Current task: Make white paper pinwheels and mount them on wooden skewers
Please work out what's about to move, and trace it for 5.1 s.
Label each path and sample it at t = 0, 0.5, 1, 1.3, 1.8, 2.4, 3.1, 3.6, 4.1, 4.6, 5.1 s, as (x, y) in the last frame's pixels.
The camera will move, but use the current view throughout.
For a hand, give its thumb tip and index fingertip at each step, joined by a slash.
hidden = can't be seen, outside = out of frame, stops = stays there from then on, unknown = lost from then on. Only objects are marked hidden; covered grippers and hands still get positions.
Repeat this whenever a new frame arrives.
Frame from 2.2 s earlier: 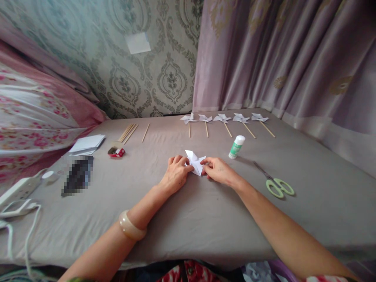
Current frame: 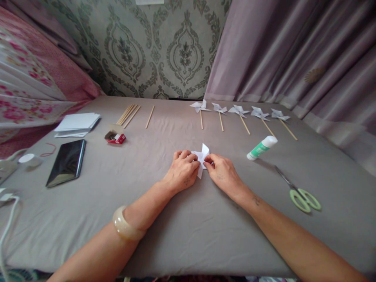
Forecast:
left hand: (199, 167)/(200, 168) (198, 167)/(200, 168) (198, 167)/(201, 168) (199, 168)/(201, 167) (198, 170)/(201, 170) (208, 173)/(203, 171) (209, 177)/(202, 170) (208, 176)/(202, 171) (197, 163)/(199, 167) (181, 151)/(186, 153) (176, 150)/(180, 151)
right hand: (206, 163)/(203, 163) (206, 162)/(202, 164) (204, 162)/(201, 164) (204, 162)/(200, 165) (208, 163)/(204, 167) (207, 164)/(207, 169) (208, 163)/(201, 161) (207, 164)/(201, 164) (207, 162)/(200, 163) (216, 155)/(209, 153) (224, 152)/(225, 164)

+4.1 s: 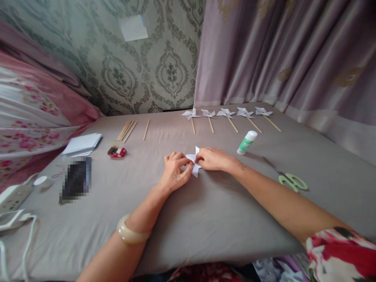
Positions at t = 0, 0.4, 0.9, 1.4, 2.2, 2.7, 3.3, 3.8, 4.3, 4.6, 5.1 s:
small metal thumbtack: hidden hidden hidden hidden hidden hidden hidden hidden (152, 145) (198, 157) (211, 149)
left hand: (191, 164)/(194, 168) (177, 155)/(182, 157) (173, 155)/(177, 157) unknown
right hand: (201, 162)/(195, 164) (209, 155)/(203, 154) (215, 151)/(218, 161) (216, 149)/(218, 159) (215, 146)/(216, 156) (214, 146)/(214, 156) (214, 148)/(215, 158) (213, 150)/(215, 160) (210, 151)/(209, 157) (203, 161)/(197, 161) (212, 150)/(210, 152)

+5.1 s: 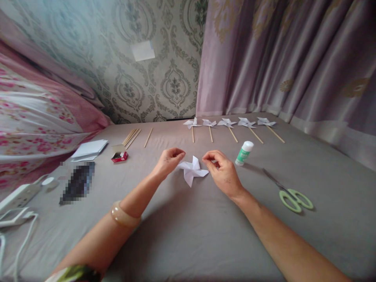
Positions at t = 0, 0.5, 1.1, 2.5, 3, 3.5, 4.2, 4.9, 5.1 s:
white paper pinwheel: (193, 170) (193, 171) (189, 168) (193, 167) (194, 167) (193, 167) (191, 168) (181, 161) (180, 161)
small metal thumbtack: (203, 159) hidden hidden (197, 169) (196, 170) (195, 170) hidden hidden hidden
left hand: (188, 155)/(187, 157) (192, 167)/(189, 165) (188, 165)/(185, 162) (193, 166)/(195, 166) (194, 168)/(194, 167) (195, 170)/(194, 169) (191, 169)/(191, 167) (181, 162)/(178, 161) (181, 163)/(179, 162)
right hand: (204, 160)/(203, 162) (211, 168)/(207, 168) (206, 178)/(198, 170) (201, 170)/(202, 174) (200, 171)/(202, 175) (199, 172)/(201, 176) (201, 167)/(202, 170) (216, 171)/(213, 171) (215, 173)/(213, 175)

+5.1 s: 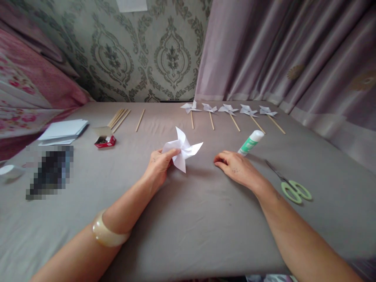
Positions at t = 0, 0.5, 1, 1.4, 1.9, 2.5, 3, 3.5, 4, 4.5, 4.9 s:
white paper pinwheel: (182, 149) (191, 154) (196, 155) (197, 155) (197, 155) (198, 154) (198, 154) (197, 155) (198, 155) stops
left hand: (182, 151)/(179, 149) (192, 155)/(190, 157) (198, 157)/(195, 158) (198, 157)/(197, 158) (199, 157)/(197, 158) (199, 158)/(199, 159) stops
right hand: (217, 162)/(214, 165) (201, 163)/(197, 165) (200, 160)/(197, 160) (202, 158)/(199, 159) (202, 158)/(199, 159) (202, 158)/(200, 159) (201, 159)/(201, 161) (201, 158)/(203, 160) (201, 157)/(208, 143) (200, 159)/(201, 153) (201, 158)/(199, 155)

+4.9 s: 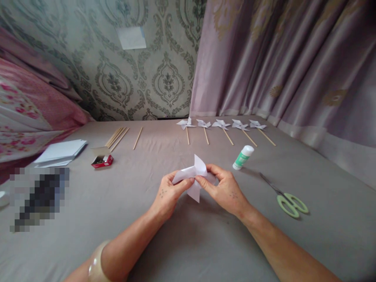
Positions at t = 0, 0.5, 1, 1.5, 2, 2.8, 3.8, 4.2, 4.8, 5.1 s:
left hand: (196, 179)/(195, 177) (196, 178)/(195, 177) (196, 179)/(195, 176) (195, 180)/(194, 176) (195, 181)/(194, 178) (195, 181)/(193, 178) (192, 176)/(194, 175) (193, 175)/(191, 175) (190, 173)/(186, 163) (189, 176)/(187, 171)
right hand: (196, 177)/(195, 173) (196, 176)/(194, 174) (194, 178)/(193, 176) (193, 178)/(191, 176) (192, 179)/(192, 177) (193, 180)/(192, 179) (196, 174)/(196, 171) (200, 170)/(196, 169) (201, 169)/(200, 170) (203, 172)/(200, 171)

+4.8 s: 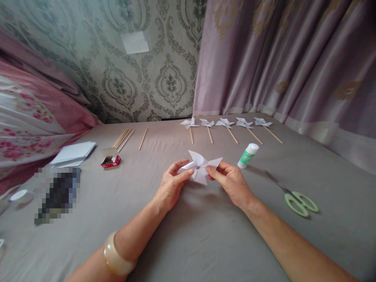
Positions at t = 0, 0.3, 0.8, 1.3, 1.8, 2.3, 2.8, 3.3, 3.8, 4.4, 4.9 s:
white paper pinwheel: (199, 168) (197, 170) (201, 178) (201, 180) (200, 180) (201, 174) (199, 173) (202, 171) (202, 172) (242, 156) (251, 163)
wooden skewer: (143, 139) (143, 139) (143, 139) (143, 139) (143, 139) (143, 139) (141, 139) (150, 170) (152, 181) (199, 173) (213, 181)
left hand: (195, 171)/(190, 162) (193, 174)/(192, 169) (198, 181)/(199, 178) (197, 181)/(201, 176) (197, 180)/(200, 178) (196, 174)/(195, 175) (142, 148)/(141, 146) (142, 184)/(137, 191) (160, 164)/(158, 165) (223, 153)/(210, 155) (237, 164)/(230, 165)
right hand: (206, 167)/(205, 168) (207, 170)/(205, 169) (207, 175)/(203, 173) (206, 177)/(201, 177) (204, 177)/(202, 178) (200, 175)/(200, 174) (199, 173)/(198, 172) (201, 172)/(200, 171) (202, 172)/(201, 170) (240, 155)/(234, 156) (255, 158)/(243, 163)

